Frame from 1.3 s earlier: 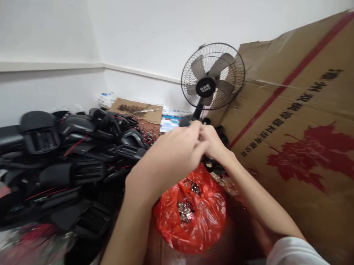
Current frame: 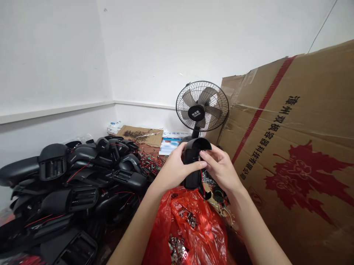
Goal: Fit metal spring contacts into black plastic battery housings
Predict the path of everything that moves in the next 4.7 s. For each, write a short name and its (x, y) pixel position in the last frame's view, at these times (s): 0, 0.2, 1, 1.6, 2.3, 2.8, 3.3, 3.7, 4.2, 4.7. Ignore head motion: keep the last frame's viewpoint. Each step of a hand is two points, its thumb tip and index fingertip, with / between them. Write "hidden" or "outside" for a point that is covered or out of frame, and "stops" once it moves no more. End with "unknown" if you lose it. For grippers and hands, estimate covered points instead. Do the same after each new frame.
black plastic battery housing: (194, 162) (194, 160) (196, 153) (193, 154) (194, 156) (173, 140) (180, 153) (174, 153) (179, 156) (182, 155)
left hand: (208, 163)/(200, 145) (206, 164)/(200, 146) (198, 164)/(198, 143) (196, 163)/(197, 145) (202, 158)/(199, 145) (164, 130)/(175, 132) (175, 140)/(178, 138) (174, 138)/(172, 138) (178, 145)/(167, 138) (182, 146)/(171, 139)
right hand: (201, 152)/(195, 145) (200, 150)/(197, 143) (196, 157)/(194, 148) (193, 157)/(194, 157) (196, 154)/(200, 162) (179, 193)/(178, 197) (172, 244)/(170, 241) (179, 222)/(177, 225) (200, 156)/(193, 152) (198, 157)/(196, 155)

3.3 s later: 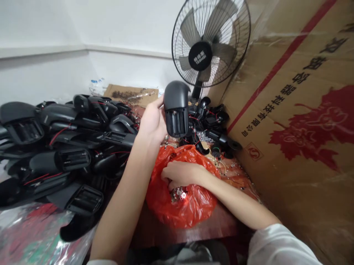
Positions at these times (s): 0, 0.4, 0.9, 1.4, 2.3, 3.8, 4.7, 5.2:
black plastic battery housing: (176, 109) (169, 107) (175, 112) (180, 112) (186, 102) (201, 127) (206, 129) (206, 129)
small metal spring contact: hidden hidden (196, 107) (194, 111) (208, 106) (207, 98) (212, 96) (213, 96)
left hand: (169, 91)/(173, 89) (167, 86)/(165, 88) (174, 97)/(159, 91) (178, 99)/(165, 93) (200, 108)/(169, 96) (227, 123)/(215, 106) (230, 118)/(220, 103) (232, 118)/(221, 106)
right hand: (171, 189)/(169, 187) (176, 177)/(175, 178) (202, 108)/(193, 105) (199, 110)/(197, 108) (214, 104)/(208, 110) (216, 102)/(214, 99) (218, 102)/(220, 101) (218, 101)/(221, 101)

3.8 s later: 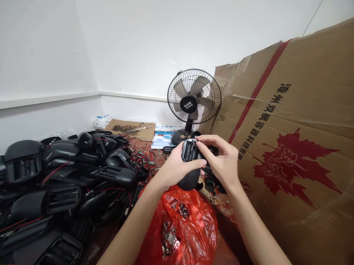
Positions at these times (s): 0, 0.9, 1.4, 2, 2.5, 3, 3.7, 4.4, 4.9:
small metal spring contact: (193, 141) (196, 140) (196, 140) (196, 140) (195, 141) (196, 142) (199, 143) stops
left hand: (209, 161)/(200, 146) (211, 158)/(204, 144) (211, 158)/(204, 147) (209, 157)/(203, 145) (200, 152)/(204, 145) (200, 141)/(204, 148) (202, 143)/(205, 148) (201, 143)/(202, 154) (202, 145)/(202, 156)
right hand: (200, 143)/(198, 141) (200, 144)/(202, 144) (200, 144)/(203, 144) (201, 144)/(201, 145) (199, 145)/(201, 145) (199, 146)/(201, 149) (203, 147)/(204, 143) (202, 144)/(198, 149) (199, 146)/(199, 150)

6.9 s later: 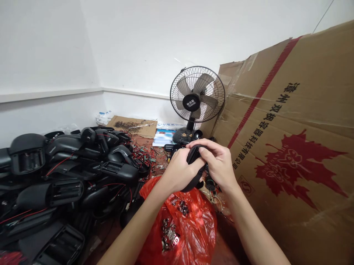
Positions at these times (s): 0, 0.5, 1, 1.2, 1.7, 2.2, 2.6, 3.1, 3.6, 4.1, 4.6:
black plastic battery housing: (194, 166) (168, 174) (97, 118) (64, 119) (77, 130) hidden hidden hidden hidden hidden hidden
black plastic battery housing: hidden hidden hidden hidden hidden hidden hidden (195, 156) (190, 153) (188, 153) (191, 149)
left hand: (207, 155)/(205, 168) (187, 177)/(180, 166) (215, 176)/(211, 153) (214, 175)/(210, 153) (212, 175)/(210, 160) (167, 139)/(170, 134) (188, 148)/(184, 143) (194, 157)/(185, 140) (185, 157)/(187, 154) (179, 155)/(180, 156) (183, 154)/(184, 146)
right hand: (198, 148)/(190, 147) (181, 163)/(180, 162) (115, 118)/(106, 120) (66, 125)/(72, 118) (76, 141)/(76, 138) (172, 143)/(169, 140) (207, 171)/(205, 159) (204, 155)/(200, 137) (188, 153)/(191, 136) (181, 153)/(188, 140) (187, 148)/(195, 139)

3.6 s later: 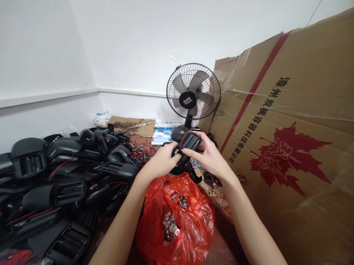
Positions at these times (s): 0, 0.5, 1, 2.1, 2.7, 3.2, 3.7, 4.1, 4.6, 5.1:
black plastic battery housing: (186, 149) (185, 150) (188, 146) (152, 136) (149, 134) (172, 133) (186, 138) (182, 148) (177, 144) (181, 161)
small metal spring contact: hidden hidden hidden hidden hidden (186, 141) (214, 126) (193, 137) (189, 137) (188, 140)
left hand: (182, 154)/(185, 151) (177, 152)/(177, 153) (180, 151)/(181, 143) (150, 130)/(156, 135) (149, 130)/(153, 132) (180, 145)/(177, 136) (178, 143)/(179, 139) (171, 146)/(179, 139) (183, 137)/(179, 132) (190, 148)/(189, 140)
right hand: (184, 150)/(188, 134) (178, 150)/(185, 137) (184, 145)/(191, 136) (170, 221)/(165, 215) (168, 217)/(166, 213) (188, 144)/(188, 136) (217, 130)/(217, 129) (198, 135)/(198, 136) (195, 140)/(193, 139) (194, 141)/(189, 141)

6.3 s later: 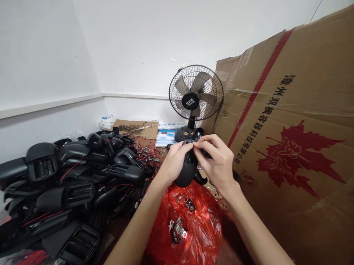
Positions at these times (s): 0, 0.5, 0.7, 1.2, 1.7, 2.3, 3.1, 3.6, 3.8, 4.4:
black plastic battery housing: (186, 164) (187, 162) (188, 163) (190, 162) (188, 162) (190, 162) (185, 165) (114, 130) (83, 127) hidden
left hand: (193, 143)/(197, 148) (192, 137)/(199, 142) (195, 138)/(200, 141) (195, 140)/(197, 135) (198, 142)/(198, 135) (204, 162)/(192, 133) (202, 167)/(196, 140) (251, 192)/(251, 145) (269, 228)/(282, 170) (184, 161)/(192, 163)
right hand: (196, 145)/(193, 150) (199, 142)/(199, 135) (197, 144)/(194, 143) (197, 144)/(194, 143) (198, 144)/(195, 144) (197, 146)/(190, 142) (191, 151)/(186, 145) (125, 124)/(126, 128) (98, 127)/(99, 124) (82, 147)/(83, 144)

